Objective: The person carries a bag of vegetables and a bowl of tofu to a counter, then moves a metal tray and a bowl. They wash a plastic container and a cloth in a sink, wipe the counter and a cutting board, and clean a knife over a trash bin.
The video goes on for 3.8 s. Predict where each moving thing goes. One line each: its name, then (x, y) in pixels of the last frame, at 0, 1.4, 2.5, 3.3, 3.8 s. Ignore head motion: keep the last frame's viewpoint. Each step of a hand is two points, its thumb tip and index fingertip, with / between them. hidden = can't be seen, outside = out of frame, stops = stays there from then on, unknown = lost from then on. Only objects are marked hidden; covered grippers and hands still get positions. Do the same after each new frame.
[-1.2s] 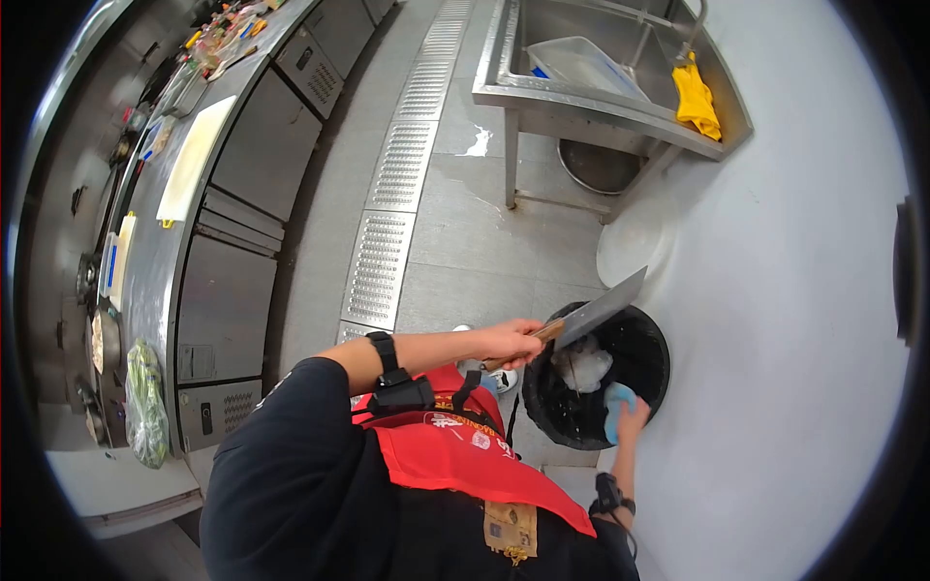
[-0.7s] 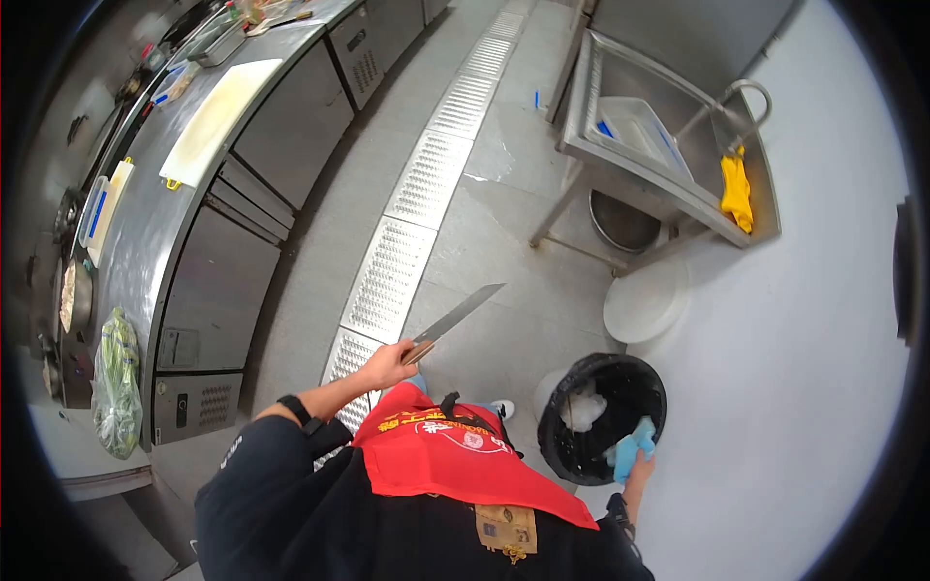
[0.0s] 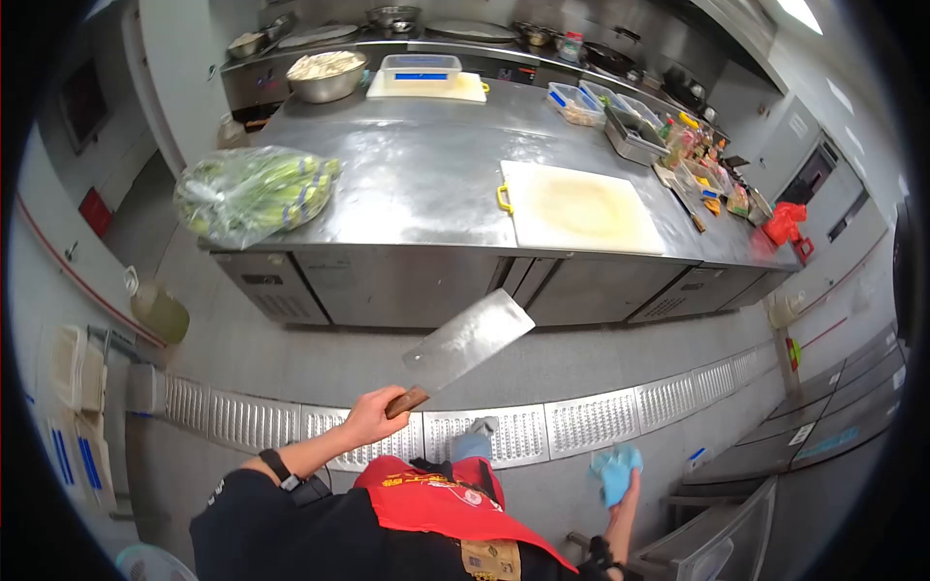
cleaver with wooden handle: (459, 347) (433, 182) (538, 137) (571, 147) (602, 161)
light blue cloth: (616, 472) (484, 188) (637, 280) (679, 186) (684, 186)
left hand: (408, 415)/(406, 396) (415, 277)/(406, 270) (493, 158)/(484, 155) (528, 193)/(521, 183) (560, 186)/(554, 180)
right hand: (636, 470)/(623, 461) (503, 195)/(493, 193) (644, 290)/(640, 279) (674, 198)/(680, 187) (662, 259)/(663, 251)

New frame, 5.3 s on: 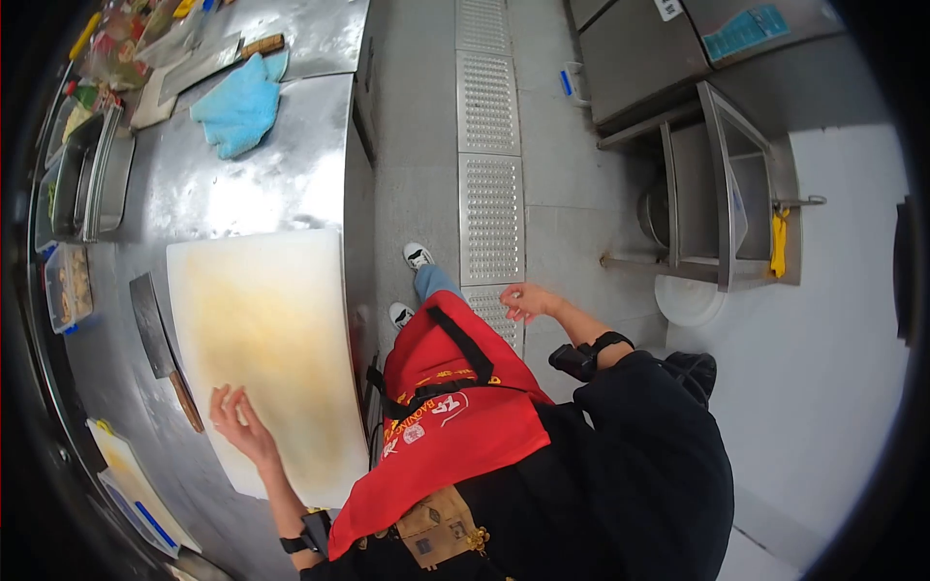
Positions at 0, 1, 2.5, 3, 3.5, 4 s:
left hand: (242, 399)/(239, 393) (460, 418)/(461, 418) (462, 308)/(461, 315) (444, 63)/(443, 66) outside outside
right hand: (503, 306)/(504, 302) (548, 362)/(545, 358) (554, 259)/(548, 262) (589, 185)/(585, 192) (571, 42)/(569, 49) outside

